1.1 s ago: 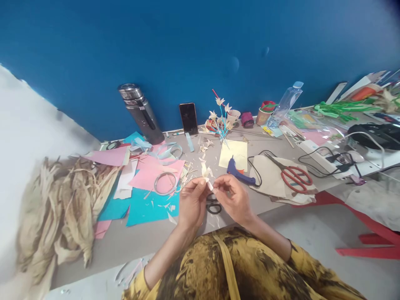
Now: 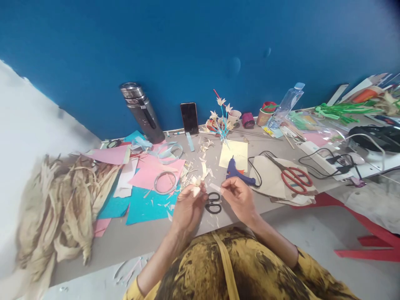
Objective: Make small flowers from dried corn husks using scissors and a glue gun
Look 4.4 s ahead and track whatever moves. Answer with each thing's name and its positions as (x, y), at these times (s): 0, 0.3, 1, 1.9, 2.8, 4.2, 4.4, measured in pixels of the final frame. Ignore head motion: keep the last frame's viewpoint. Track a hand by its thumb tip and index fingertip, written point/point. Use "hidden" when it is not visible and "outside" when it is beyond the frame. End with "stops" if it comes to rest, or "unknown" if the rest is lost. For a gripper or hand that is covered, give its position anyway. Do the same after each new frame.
small corn husk flower: (196, 186) (200, 194) (207, 192) (206, 181) (209, 185) (210, 186) (213, 186)
blue hot glue gun: (235, 171) (235, 171) (235, 171) (235, 171) (235, 171) (261, 171) (264, 184)
small white paper strip: hidden hidden hidden hidden (180, 207) (187, 208) (190, 208)
left hand: (202, 190)/(198, 192) (202, 196)/(199, 197) (208, 196)/(204, 198) (204, 186)/(206, 189) (211, 187)/(209, 186) (212, 183)/(209, 184) (213, 183)/(211, 182)
right hand: (222, 190)/(224, 189) (219, 199)/(219, 197) (224, 197)/(224, 199) (219, 201)/(216, 208) (233, 194)/(231, 198) (268, 185)/(255, 178) (272, 200)/(251, 189)

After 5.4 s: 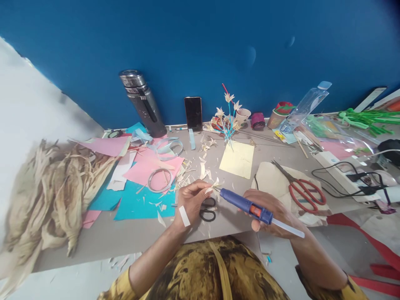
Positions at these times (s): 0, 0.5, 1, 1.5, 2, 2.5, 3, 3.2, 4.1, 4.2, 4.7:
small corn husk flower: (211, 189) (211, 188) (211, 189) (211, 189) (210, 189) (208, 190) (197, 189) (196, 191) (208, 196) (209, 198) (209, 199)
blue hot glue gun: (248, 207) (248, 205) (248, 205) (247, 205) (247, 209) (261, 207) (243, 175) (240, 174) (242, 178) stops
small white paper strip: (184, 216) (183, 216) (183, 216) (182, 216) (182, 219) (179, 219) (168, 217) (165, 220) (176, 223) (176, 224) (173, 227)
left hand: (212, 191)/(211, 189) (212, 191)/(211, 191) (211, 190)/(211, 190) (211, 190)/(211, 192) (210, 190)/(210, 195) (206, 189)/(206, 196) (197, 190)/(195, 188) (194, 190)/(194, 188) (210, 195)/(207, 194) (209, 198)/(208, 196) (208, 200)/(209, 199)

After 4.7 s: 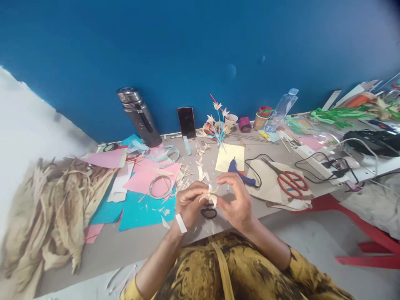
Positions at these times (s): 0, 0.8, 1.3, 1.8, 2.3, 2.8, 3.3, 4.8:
small white paper strip: (181, 223) (177, 218) (178, 218) (178, 216) stops
right hand: (212, 193)/(219, 185) (210, 193)/(218, 187) (213, 193)/(215, 190) (212, 199)/(215, 199) (211, 196)/(211, 198) (211, 192)/(209, 191) stops

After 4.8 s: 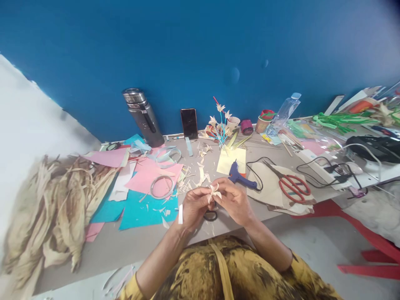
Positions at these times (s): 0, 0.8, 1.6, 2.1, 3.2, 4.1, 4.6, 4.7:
small corn husk flower: (214, 193) (214, 196) (214, 199) (213, 199) (211, 200) (211, 202) (204, 196) (205, 194)
left hand: (213, 198)/(212, 195) (212, 199)/(211, 197) (213, 205)/(210, 206) (214, 205)/(211, 204) (212, 206)/(209, 204) (211, 208)/(208, 208) (208, 202)/(204, 203) (208, 199)/(204, 200)
right hand: (213, 194)/(210, 194) (219, 195)/(217, 198) (217, 199)/(216, 202) (217, 201)/(216, 201) (217, 198)/(215, 200) (217, 202)/(212, 203) (220, 199)/(218, 199) (219, 199)/(218, 200)

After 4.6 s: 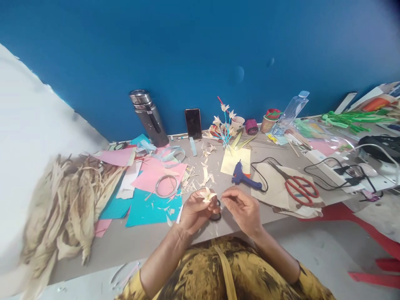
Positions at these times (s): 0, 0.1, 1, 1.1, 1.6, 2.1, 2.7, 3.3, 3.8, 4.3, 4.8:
small corn husk flower: (208, 196) (209, 194) (217, 195) (218, 196) (215, 199) (215, 206) (208, 201) (204, 195) (201, 192) (196, 187) (192, 187)
small white paper strip: (179, 214) (179, 214) (185, 219) (186, 220) (180, 218) (178, 224) (180, 235) (179, 229) (179, 226) (173, 217) (171, 213)
left hand: (212, 202)/(207, 203) (212, 199)/(208, 200) (218, 200)/(216, 199) (218, 200)/(216, 198) (217, 207)/(213, 204) (215, 210)/(212, 208) (207, 203)/(207, 203) (204, 196)/(204, 198) (203, 195)/(202, 196) (200, 190)/(196, 192) (199, 190)/(197, 194)
right hand: (224, 199)/(222, 199) (223, 199)/(222, 200) (217, 199)/(221, 198) (217, 199)/(222, 198) (216, 203)/(220, 203) (212, 209)/(218, 210) (211, 209)/(214, 213) (207, 199)/(208, 201) (203, 196)/(206, 199) (204, 195)/(204, 199) (216, 197)/(216, 202)

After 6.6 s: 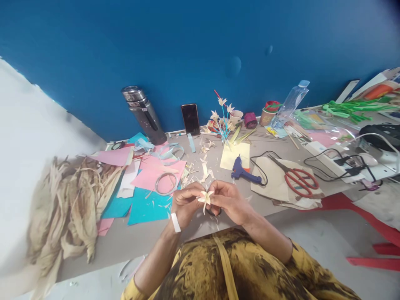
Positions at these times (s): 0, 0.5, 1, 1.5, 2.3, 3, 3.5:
small corn husk flower: (206, 198) (211, 193) (205, 189) (207, 188) (206, 186) (209, 183) (218, 164)
small white paper strip: (176, 223) (178, 222) (176, 216) (180, 216) (183, 219) (186, 219) (175, 220)
left hand: (207, 200)/(206, 198) (209, 197)/(208, 195) (207, 193)/(205, 192) (209, 193)/(207, 193) (208, 191)/(207, 193) (209, 190)/(208, 185) (194, 193)/(194, 196)
right hand: (206, 198)/(211, 199) (211, 196)/(214, 195) (210, 194)/(212, 195) (208, 193)/(212, 198) (211, 192)/(211, 196) (211, 189)/(212, 193) (224, 174)/(221, 176)

